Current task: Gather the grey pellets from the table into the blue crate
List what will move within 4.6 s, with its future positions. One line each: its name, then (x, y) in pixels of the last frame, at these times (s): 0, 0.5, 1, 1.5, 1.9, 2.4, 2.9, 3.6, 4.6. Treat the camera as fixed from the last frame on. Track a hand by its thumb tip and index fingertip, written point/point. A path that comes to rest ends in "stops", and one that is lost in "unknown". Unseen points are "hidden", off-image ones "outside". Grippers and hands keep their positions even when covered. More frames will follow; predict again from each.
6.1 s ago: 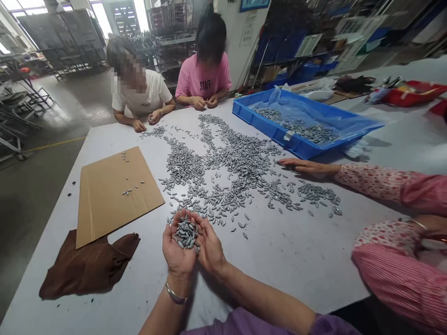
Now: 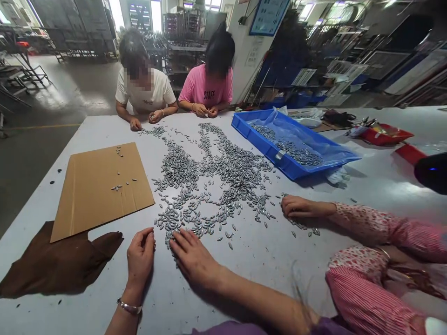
left hand: (153, 234)/(153, 231) (153, 235)/(154, 231) (152, 234)/(152, 231) (152, 234)/(153, 230) (153, 234)/(154, 231) (153, 234)/(155, 231) (178, 250)/(181, 249) (187, 259)/(190, 259) (183, 262)/(188, 267)
right hand: (178, 259)/(169, 242) (218, 257)/(209, 249) (201, 245)/(193, 238) (206, 250)/(197, 241) (202, 256)/(194, 249) (201, 255)/(200, 257) (198, 256)/(194, 260) (194, 259)/(191, 260) (191, 263)/(191, 262)

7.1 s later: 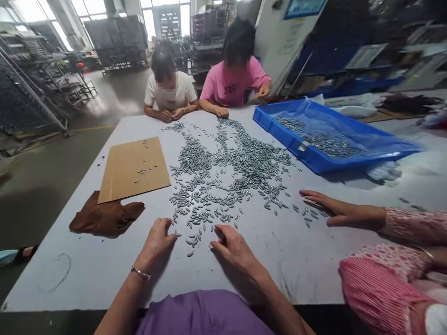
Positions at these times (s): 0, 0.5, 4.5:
left hand: (171, 235)/(171, 229) (176, 208)/(178, 205) (227, 246)/(232, 242)
right hand: (214, 240)/(212, 229) (201, 230)/(194, 227) (209, 221)/(205, 222)

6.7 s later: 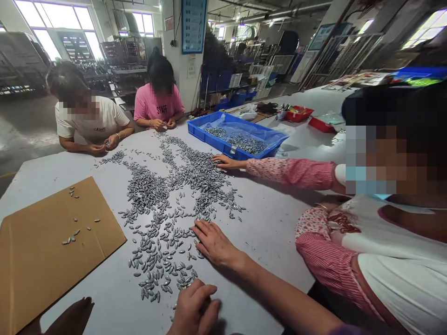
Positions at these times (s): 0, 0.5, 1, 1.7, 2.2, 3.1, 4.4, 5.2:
left hand: (214, 303)/(217, 294) (213, 300)/(216, 292) (213, 300)/(220, 306) (209, 306)/(216, 308) (142, 287)/(134, 277) (132, 282)/(133, 279) (133, 283)/(135, 280) (157, 307)/(143, 259)
right hand: (198, 248)/(192, 235) (194, 224)/(191, 212) (192, 268)/(186, 270) (202, 273)/(198, 276) (218, 257)/(213, 247) (164, 234)/(159, 223) unknown

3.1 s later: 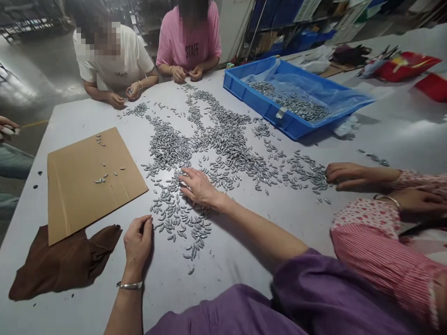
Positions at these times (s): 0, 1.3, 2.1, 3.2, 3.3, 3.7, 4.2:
second handful of grey pellets: (187, 228) (187, 228) (188, 233) (182, 223) (181, 222) (169, 229) (170, 232)
left hand: (150, 220)/(151, 218) (151, 221)/(153, 220) (171, 242)/(160, 205) unknown

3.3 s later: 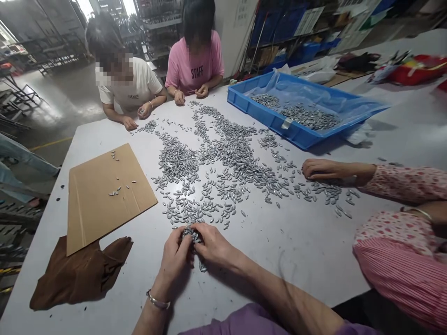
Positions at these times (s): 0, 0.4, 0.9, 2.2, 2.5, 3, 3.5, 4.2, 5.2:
second handful of grey pellets: (191, 235) (179, 243) (180, 246) (175, 245) (176, 252) (175, 247) (174, 247) (182, 250) (190, 239)
left hand: (190, 233)/(191, 231) (178, 227)/(180, 232) (179, 233)/(179, 231) (171, 235)/(171, 224) (165, 240)/(174, 233) (155, 235)/(166, 221) (148, 236)/(165, 224) (146, 252)/(170, 239) (175, 239)/(180, 225)
right hand: (198, 242)/(187, 233) (187, 248)/(173, 241) (204, 232)/(198, 228) (197, 237)/(194, 230) (191, 229)/(185, 231) (190, 229)/(184, 227) (189, 228)/(181, 223) (183, 235)/(179, 234) (198, 227)/(186, 221)

